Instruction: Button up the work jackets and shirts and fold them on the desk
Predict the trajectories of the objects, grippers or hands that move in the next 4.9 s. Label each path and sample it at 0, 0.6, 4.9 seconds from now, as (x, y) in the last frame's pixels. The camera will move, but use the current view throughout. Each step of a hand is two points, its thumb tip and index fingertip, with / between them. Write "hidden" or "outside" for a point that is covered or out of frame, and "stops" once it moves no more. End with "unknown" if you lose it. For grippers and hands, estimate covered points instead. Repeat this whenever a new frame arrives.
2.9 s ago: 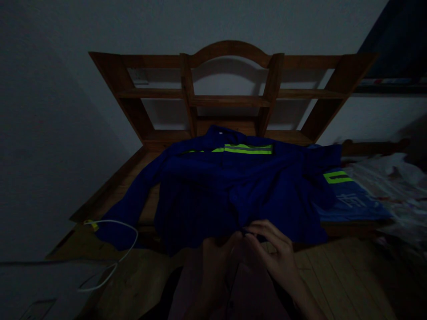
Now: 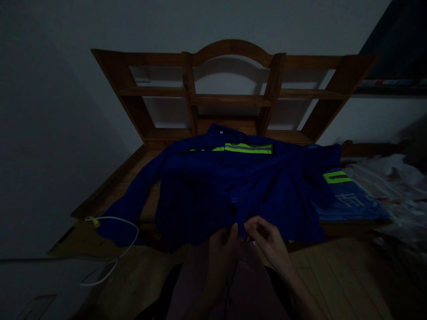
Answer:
left hand: (238, 224)/(241, 237) (245, 229)/(241, 224) unknown

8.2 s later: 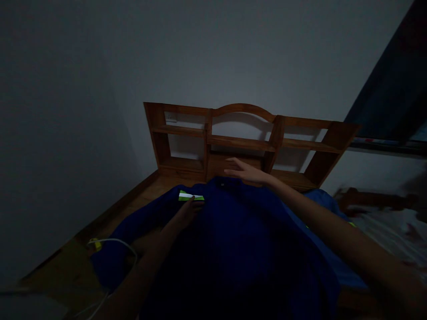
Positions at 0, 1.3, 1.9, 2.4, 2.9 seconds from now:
right hand: (227, 175)/(225, 162) (244, 225)/(241, 207) unknown

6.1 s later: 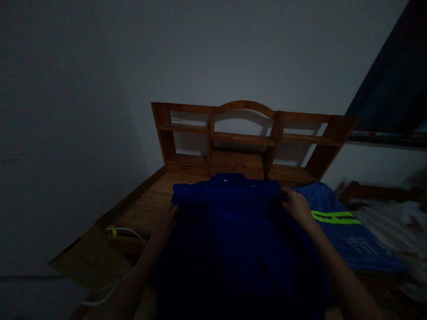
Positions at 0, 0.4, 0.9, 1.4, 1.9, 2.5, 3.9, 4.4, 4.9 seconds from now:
dark blue work shirt with reflective stripes: (237, 242) (237, 240) (236, 242) (237, 240) (238, 236) (237, 242) hidden hidden (247, 212)
left hand: (175, 219)/(182, 212) (176, 219)/(185, 206) (177, 183)/(177, 181) (181, 178)/(180, 176) (189, 176)/(189, 175) (205, 200)/(202, 188) unknown
right hand: (284, 201)/(279, 196) (288, 191)/(279, 188) (227, 224)/(219, 211) (174, 225)/(174, 226) (184, 221)/(182, 212) (262, 200)/(271, 192) unknown

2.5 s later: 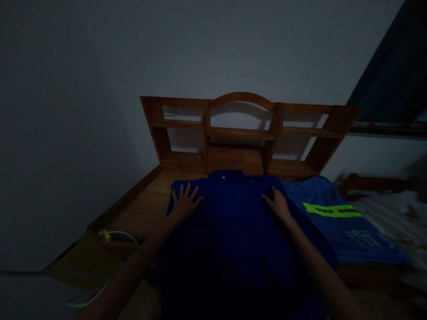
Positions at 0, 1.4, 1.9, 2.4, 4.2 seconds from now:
dark blue work shirt with reflective stripes: (238, 240) hidden hidden (249, 211) (234, 208)

